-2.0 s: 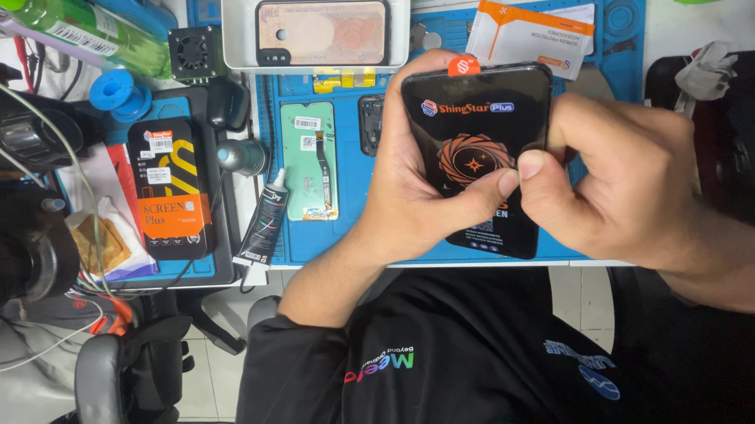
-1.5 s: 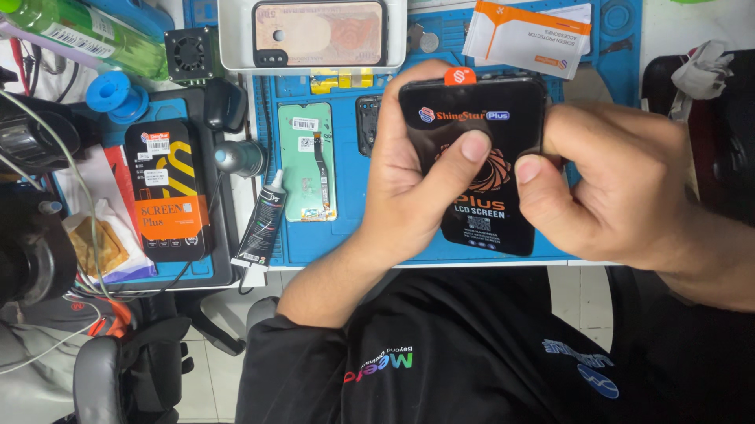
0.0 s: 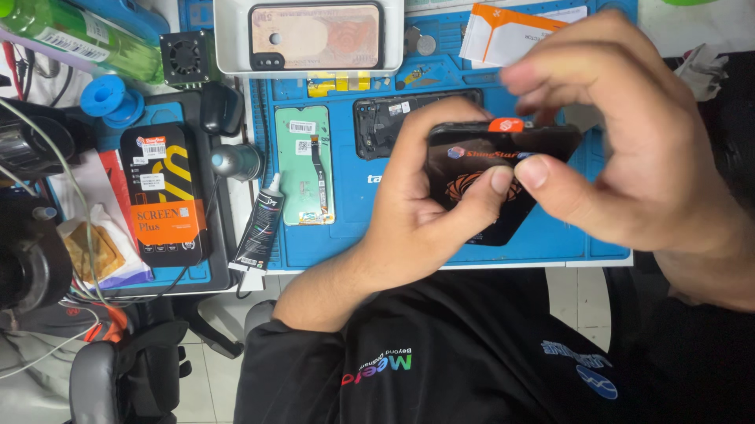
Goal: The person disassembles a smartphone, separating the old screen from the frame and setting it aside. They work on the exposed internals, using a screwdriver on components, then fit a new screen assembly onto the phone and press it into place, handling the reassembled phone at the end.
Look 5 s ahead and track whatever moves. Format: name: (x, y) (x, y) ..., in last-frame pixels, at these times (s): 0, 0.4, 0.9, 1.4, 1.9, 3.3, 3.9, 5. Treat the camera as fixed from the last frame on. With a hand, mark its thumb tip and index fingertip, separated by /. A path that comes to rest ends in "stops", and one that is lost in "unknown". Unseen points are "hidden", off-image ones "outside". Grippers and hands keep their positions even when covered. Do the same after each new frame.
smartphone with new screen: (498, 177) (498, 172) (491, 165) (503, 181) (499, 194) (476, 183) (448, 195) (443, 202)
left hand: (503, 183)/(475, 129) (505, 172)/(463, 127) (500, 168)/(460, 120) (503, 193)/(477, 140) (478, 177)/(483, 152) (404, 192)/(396, 109) (402, 189)/(387, 143) (398, 197)/(401, 173)
right hand: (531, 152)/(532, 99) (525, 134)/(516, 112) (511, 134)/(504, 97) (521, 160)/(530, 132) (521, 171)/(529, 138) (533, 159)/(555, 172) (494, 245)/(507, 218) (483, 241)/(482, 172)

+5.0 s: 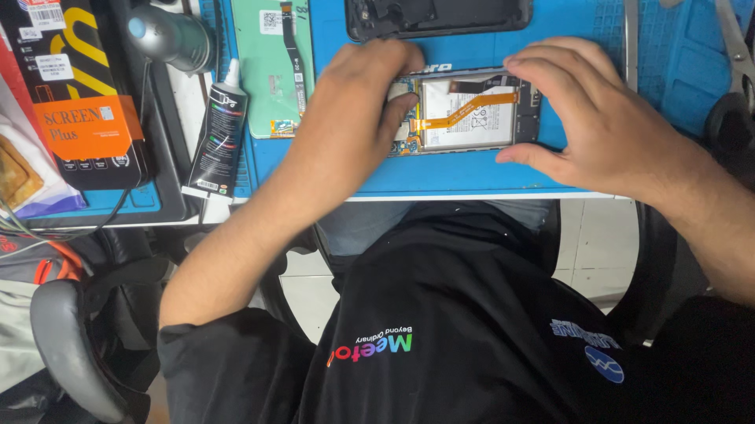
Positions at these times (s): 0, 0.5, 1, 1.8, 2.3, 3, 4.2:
smartphone with new screen: (462, 112) (456, 114) (452, 115) (454, 120) (452, 122) (445, 123) (464, 117)
left hand: (405, 103)/(411, 66) (386, 161)/(391, 126) (394, 166)/(403, 119) (388, 171)/(403, 121) (387, 173)/(405, 123) (388, 177)/(406, 124) (402, 160)/(415, 101)
right hand: (507, 167)/(518, 71) (496, 137)/(492, 81) (482, 117)/(451, 101) (480, 129)/(437, 108) (483, 130)/(437, 110) (461, 132)/(431, 108) (572, 69)/(551, 59)

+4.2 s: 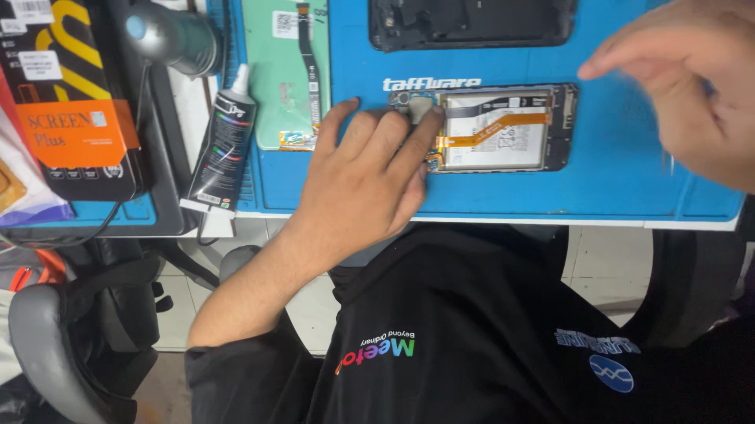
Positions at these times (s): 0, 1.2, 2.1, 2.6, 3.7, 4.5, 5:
black plastic motherboard cover: hidden hidden hidden hidden hidden (422, 13) (570, 46)
left hand: (417, 171)/(435, 111) (412, 166)/(438, 106) (404, 198)/(430, 158) (408, 203)/(429, 157) (399, 191)/(422, 149) (390, 168)/(414, 140) unknown
right hand: (604, 82)/(582, 71) (551, 196)/(556, 181) (460, 180)/(458, 155) (467, 179)/(452, 158) (461, 173)/(451, 153) (440, 33)/(497, 21) (555, 82)/(551, 11)

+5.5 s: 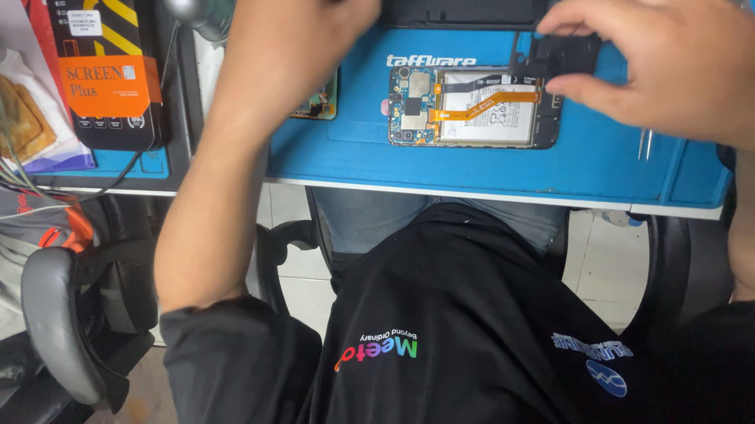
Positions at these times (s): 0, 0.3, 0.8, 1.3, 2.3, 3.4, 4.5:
black plastic motherboard cover: (559, 55) (563, 64) (488, 103) (453, 92) (473, 105) (421, 109) (419, 111)
narrow black plastic bracket strip: hidden (390, 120) (382, 92) (369, 97) (387, 110) (393, 115) (401, 113)
left hand: (350, 16)/(331, 27) (380, 131)/(386, 105) (382, 138)/(386, 121) (377, 134)/(369, 56) (394, 158)/(380, 55) (397, 168)/(395, 60) (392, 160)/(403, 56)
right hand: (558, 91)/(556, 32) (560, 96)/(552, 40) (479, 127)/(467, 86) (466, 112)/(443, 55) (492, 88)/(478, 88) (433, 163)/(420, 86) (431, 164)/(417, 83)

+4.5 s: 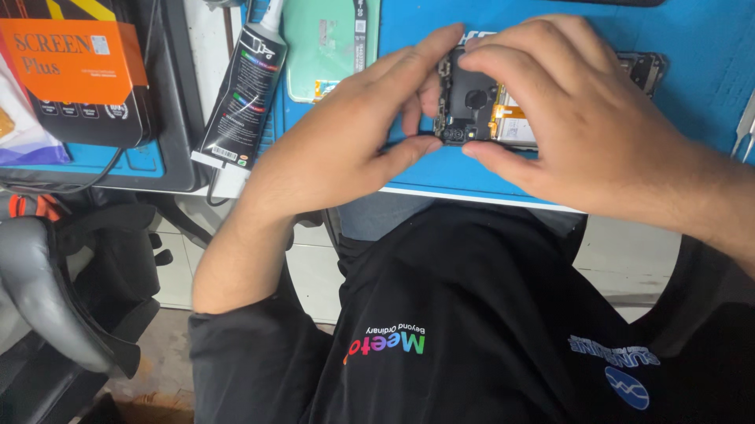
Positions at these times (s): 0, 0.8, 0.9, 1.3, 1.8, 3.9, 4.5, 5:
metal tweezers: (746, 124) (746, 124) (746, 124) (746, 124) (746, 124) hidden outside outside
left hand: (428, 152)/(458, 27) (431, 145)/(455, 69) (433, 145)/(455, 71) (429, 152)/(442, 87) (441, 155)/(438, 107) outside (483, 41)/(462, 10) (485, 44)/(460, 13)
right hand: (472, 158)/(470, 61) (471, 157)/(470, 65) (472, 157)/(471, 66) (478, 160)/(490, 55) (480, 158)/(488, 56) outside outside (597, 8)/outside

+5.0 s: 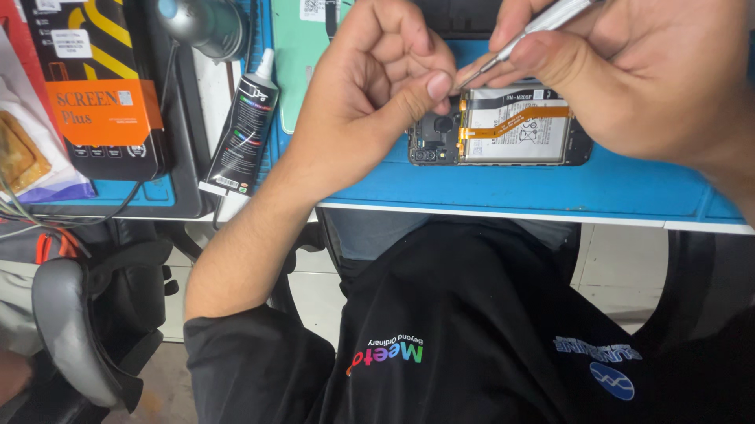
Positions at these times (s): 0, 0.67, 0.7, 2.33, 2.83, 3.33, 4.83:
silver screwdriver with red cap: hidden hidden hidden (535, 43) (492, 48) (494, 45) (532, 82)
right hand: (532, 50)/(524, 43) (521, 52)/(523, 39) (521, 52)/(522, 40) (550, 80)/(539, 71) (507, 75)/(503, 53) (497, 87)/(506, 51) (469, 105)/(463, 93)

